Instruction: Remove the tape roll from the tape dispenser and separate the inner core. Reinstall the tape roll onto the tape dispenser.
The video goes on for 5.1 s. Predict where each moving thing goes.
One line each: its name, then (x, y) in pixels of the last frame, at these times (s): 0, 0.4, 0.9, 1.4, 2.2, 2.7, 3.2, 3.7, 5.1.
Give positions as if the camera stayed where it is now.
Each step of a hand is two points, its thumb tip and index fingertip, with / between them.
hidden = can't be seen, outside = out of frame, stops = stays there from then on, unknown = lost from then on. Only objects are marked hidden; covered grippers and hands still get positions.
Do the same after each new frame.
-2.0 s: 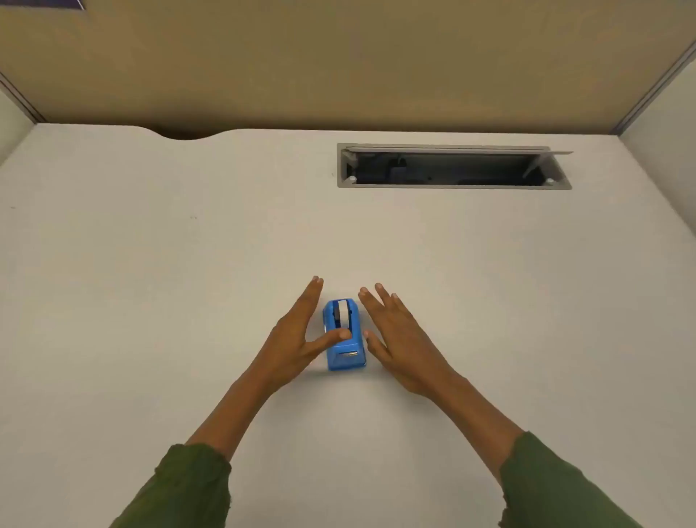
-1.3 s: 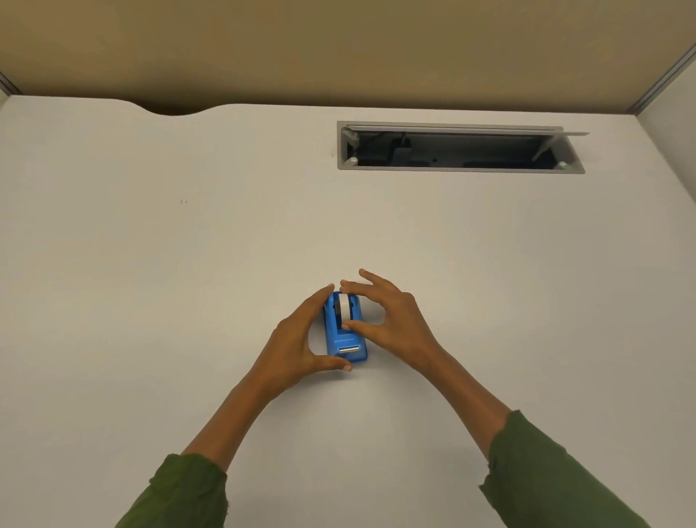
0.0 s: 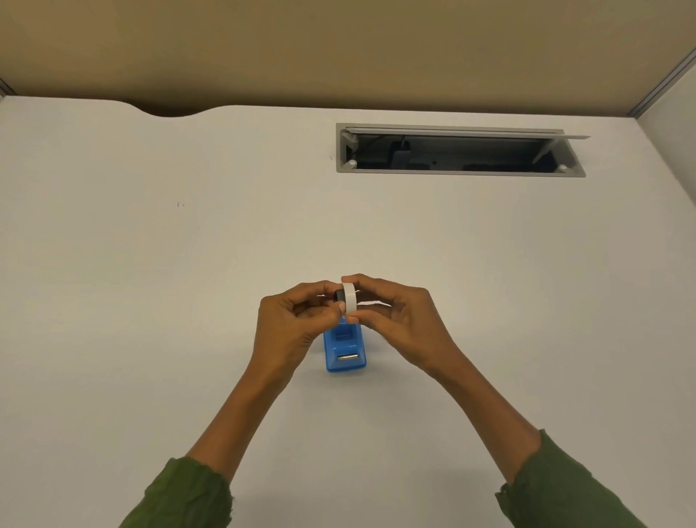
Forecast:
white empty tape roll: (349, 298) (358, 266) (338, 263) stops
black inner core: (340, 296) (327, 289) (322, 297) (331, 303) (361, 312) (357, 318) (336, 315) (335, 313) (336, 320)
clear tape roll: hidden (397, 325) (397, 325) (393, 324) (376, 311) (362, 317) (343, 313) (341, 310) (343, 316)
left hand: (341, 306)/(343, 288) (316, 284)/(321, 281) (319, 298)/(320, 283) (329, 306)/(329, 293) (355, 315)/(354, 299) (351, 319)/(353, 302) (337, 322)/(331, 290) (337, 320)/(308, 280) (348, 336)/(337, 291)
right hand: (351, 314)/(345, 280) (354, 280)/(355, 245) (342, 279)/(340, 241) (384, 294)/(417, 307) (367, 339)/(372, 290) (354, 344)/(357, 293) (335, 336)/(342, 286) (333, 330)/(339, 288) (339, 306)/(344, 299)

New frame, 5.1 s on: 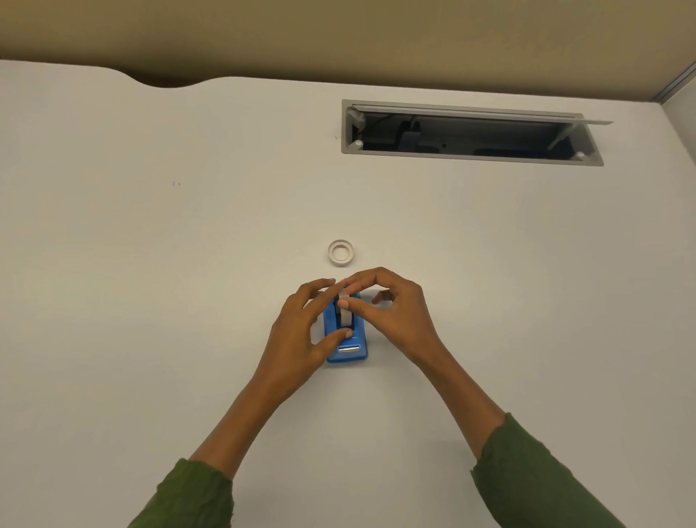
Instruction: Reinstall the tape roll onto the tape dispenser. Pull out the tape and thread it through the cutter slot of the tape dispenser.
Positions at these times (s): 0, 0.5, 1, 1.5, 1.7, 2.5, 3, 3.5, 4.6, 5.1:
left hand: (350, 327)/(340, 280) (348, 321)/(342, 280) (347, 321)/(341, 280) (348, 321)/(344, 278) (350, 321)/(346, 279) (351, 319)/(347, 279) (351, 319)/(345, 280) (351, 320)/(345, 281) (359, 367)/(339, 279) (357, 365)/(339, 279)
right hand: (342, 297)/(346, 289) (342, 318)/(343, 288) (342, 299)/(343, 285) (348, 308)/(345, 291) (347, 301)/(345, 291) (346, 301)/(345, 289) (349, 293)/(345, 287) (345, 295)/(342, 292) (354, 299)/(352, 307) (353, 316)/(352, 319)

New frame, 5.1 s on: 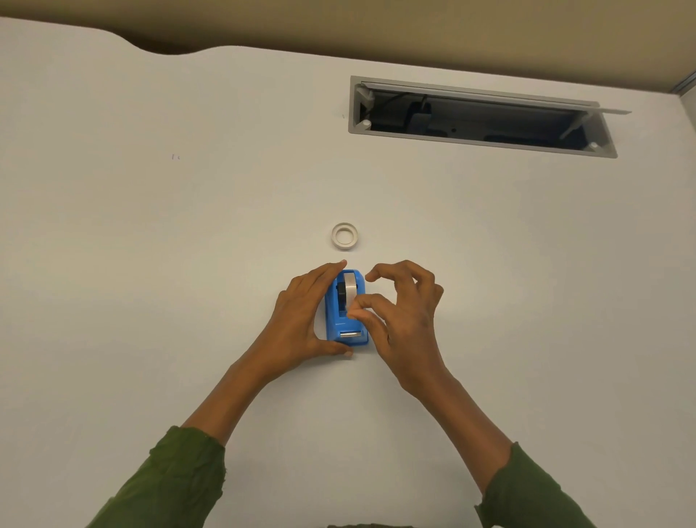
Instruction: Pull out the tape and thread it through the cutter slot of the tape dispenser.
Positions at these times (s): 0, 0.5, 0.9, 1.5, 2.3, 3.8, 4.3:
left hand: (359, 351)/(343, 264) (358, 347)/(343, 264) (357, 346)/(342, 264) (357, 347)/(343, 263) (358, 350)/(339, 260) (348, 298)/(341, 296) (343, 272)/(336, 289)
right hand: (356, 302)/(356, 304) (355, 327)/(356, 326) (358, 329)/(362, 325) (351, 340)/(360, 326) (378, 343)/(385, 331) (369, 320)/(362, 308) (356, 317)/(359, 285)

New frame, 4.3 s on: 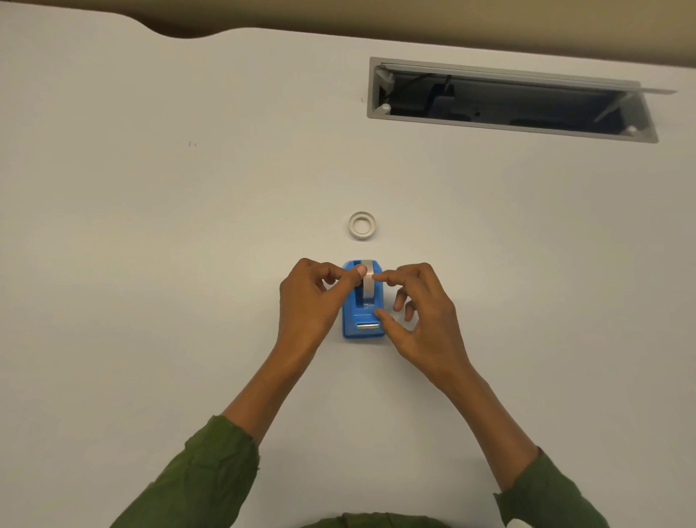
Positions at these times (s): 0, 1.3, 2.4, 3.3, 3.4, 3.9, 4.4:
left hand: (360, 262)/(353, 279) (372, 268)/(358, 272) (381, 335)/(374, 254) (377, 337)/(362, 252) (376, 336)/(362, 251) (378, 338)/(361, 252) (368, 345)/(349, 250)
right hand: (373, 309)/(377, 276) (374, 305)/(374, 297) (380, 306)/(399, 311) (375, 332)/(388, 348) (376, 328)/(388, 346) (377, 338)/(377, 343) (422, 343)/(420, 338)

